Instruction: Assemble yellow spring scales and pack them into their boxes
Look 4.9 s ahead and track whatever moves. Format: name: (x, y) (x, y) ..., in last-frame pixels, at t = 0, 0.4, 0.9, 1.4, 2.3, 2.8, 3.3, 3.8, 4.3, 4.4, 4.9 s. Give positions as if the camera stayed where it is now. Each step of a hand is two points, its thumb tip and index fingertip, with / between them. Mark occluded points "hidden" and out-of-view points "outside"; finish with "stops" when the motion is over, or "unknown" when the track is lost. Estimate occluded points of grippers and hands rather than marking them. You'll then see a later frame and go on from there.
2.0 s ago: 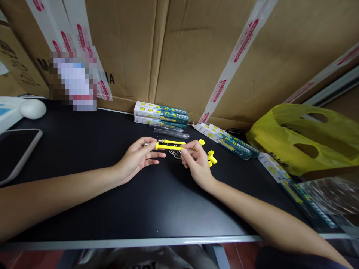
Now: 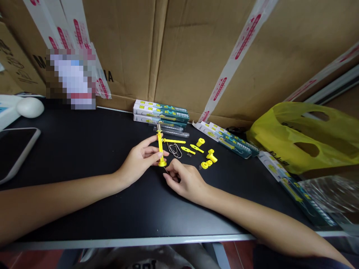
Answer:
yellow scale rod with end cap and hook: (161, 149) (161, 152) (163, 154) stops
left hand: (166, 153)/(161, 137) (165, 151)/(160, 137) (165, 159)/(164, 142) (165, 163)/(167, 146) (165, 156)/(171, 151) (165, 157)/(170, 152) (164, 156)/(169, 151) (165, 157)/(167, 156) stops
right hand: (166, 175)/(169, 176) (161, 186)/(171, 188) (175, 159)/(180, 164) (187, 150)/(186, 148) (184, 146)/(186, 146) (184, 147)/(187, 147) (185, 147)/(182, 151) (185, 147)/(185, 152) stops

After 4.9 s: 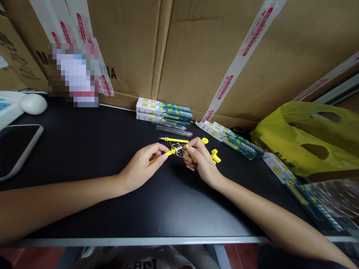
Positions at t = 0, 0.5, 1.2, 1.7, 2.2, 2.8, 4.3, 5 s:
yellow scale rod with end cap and hook: (166, 155) (166, 154) (167, 162) hidden hidden hidden (125, 166) (126, 168)
flat yellow slotted adjuster piece: (191, 153) (191, 154) (181, 156) (177, 163) (173, 165) (173, 168) (174, 164) (183, 170)
left hand: (168, 156)/(169, 155) (168, 156)/(169, 155) (168, 164)/(163, 165) (171, 165)/(169, 168) (164, 169)/(161, 172) (164, 169)/(160, 172) (164, 165)/(161, 168) (166, 167)/(163, 172)
right hand: (188, 147)/(189, 151) (188, 147)/(189, 151) (180, 159)/(181, 159) (177, 166)/(174, 165) (175, 165)/(172, 168) (174, 167)/(171, 170) (175, 165)/(171, 165) (172, 170)/(172, 170)

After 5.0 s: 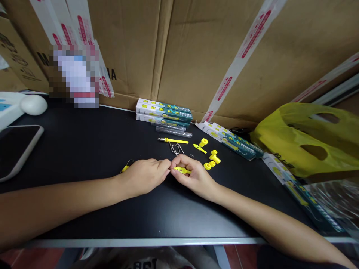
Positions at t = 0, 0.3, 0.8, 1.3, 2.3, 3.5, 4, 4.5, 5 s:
flat yellow slotted adjuster piece: (182, 170) (182, 171) (181, 172) (178, 170) (173, 169) (177, 160) stops
left hand: (166, 168)/(163, 173) (164, 168)/(163, 173) (163, 169)/(163, 174) (163, 167)/(162, 173) (164, 166)/(163, 171) (164, 166)/(166, 164) (166, 167)/(165, 168) (164, 166)/(164, 167) (165, 165)/(162, 168)
right hand: (171, 170)/(172, 171) (172, 171)/(172, 172) (172, 172)/(173, 173) (181, 169)/(178, 167) (176, 167)/(173, 166) (177, 160)/(180, 159) (179, 157)/(181, 160) (177, 160)/(181, 162) (178, 160)/(181, 159)

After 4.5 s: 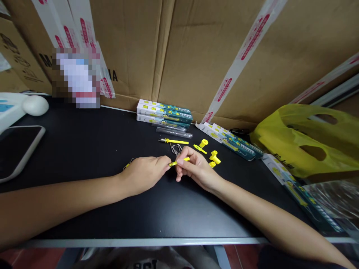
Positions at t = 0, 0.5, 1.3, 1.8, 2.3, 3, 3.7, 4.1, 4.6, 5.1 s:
yellow scale rod with end cap and hook: (127, 166) (128, 166) (169, 164) (154, 177) (154, 175) (154, 174) (153, 165) (153, 168) (151, 173) (149, 178)
flat yellow slotted adjuster piece: (179, 161) (179, 161) (187, 153) (183, 152) (180, 151) (180, 150) (175, 142) (177, 147) (179, 149) (182, 153)
clear plastic scale tube: (174, 132) (174, 132) (174, 132) (174, 132) (174, 132) (174, 132) (206, 128) (204, 131) (199, 137) (192, 142)
left hand: (165, 166)/(164, 167) (166, 166)/(163, 168) (170, 165)/(173, 164) (175, 159)/(175, 166) (173, 155)/(179, 159) (173, 155)/(178, 157) (167, 150)/(173, 151) (169, 152)/(174, 155) (169, 155)/(175, 157) (171, 159)/(168, 165)
right hand: (178, 161)/(182, 162) (179, 161)/(182, 160) (187, 154)/(190, 148) (184, 154)/(185, 149) (188, 147)/(184, 143) (190, 137)/(191, 135) (230, 113)/(221, 120) (227, 114)/(217, 121) (219, 120)/(212, 125) (214, 122)/(211, 130)

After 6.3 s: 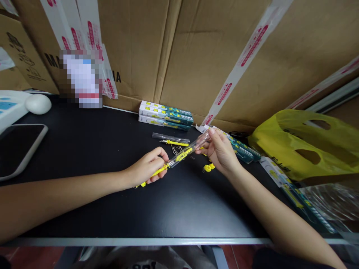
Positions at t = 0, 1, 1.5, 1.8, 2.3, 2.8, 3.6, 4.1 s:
yellow scale rod with end cap and hook: (156, 173) (166, 169) (168, 167) (167, 169) (177, 156) (182, 151) (187, 152) (188, 152)
flat yellow slotted adjuster piece: (185, 154) (193, 151) (195, 150) (195, 150) (208, 137) (213, 133) (220, 132) (223, 133)
clear plastic scale tube: (190, 149) (197, 147) (200, 146) (199, 146) (211, 134) (217, 130) (210, 138) (206, 141)
left hand: (164, 162)/(166, 162) (174, 168)/(176, 154) (175, 170)/(175, 148) (176, 173)/(175, 149) (170, 161)/(171, 161) (169, 164)/(168, 160) (175, 161)/(178, 169) (176, 162)/(172, 173)
right hand: (211, 128)/(207, 137) (203, 137)/(194, 139) (191, 155)/(185, 152) (189, 154)/(185, 153) (200, 140)/(199, 139) (208, 132)/(207, 134) (201, 141)/(197, 140) (195, 147)/(192, 144)

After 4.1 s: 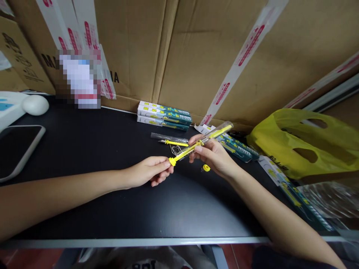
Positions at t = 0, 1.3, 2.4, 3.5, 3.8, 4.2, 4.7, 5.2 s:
yellow scale rod with end cap and hook: (186, 152) (187, 155) (184, 155) (175, 146) (174, 146) (171, 141) (172, 144) (173, 145)
flat yellow slotted adjuster piece: (220, 132) (225, 134) (221, 138) (213, 134) (213, 134) (205, 136) (206, 141) (206, 143)
clear plastic scale tube: (204, 140) (203, 145) (200, 148) (190, 140) (190, 140) (184, 139) (185, 143) (185, 144)
small metal spring: hidden hidden hidden hidden hidden (206, 160) (222, 139) (218, 142)
left hand: (174, 162)/(170, 173) (175, 165)/(169, 175) (173, 163)/(165, 174) (165, 150)/(165, 156) (164, 148)/(164, 155) (159, 143)/(158, 149) (161, 144)/(160, 150) (162, 145)/(160, 151)
right hand: (193, 147)/(190, 144) (188, 156)/(186, 151) (182, 160)/(182, 153) (207, 171)/(201, 168) (209, 169)/(202, 170) (211, 162)/(209, 162) (219, 144)/(225, 139) (214, 148)/(220, 143)

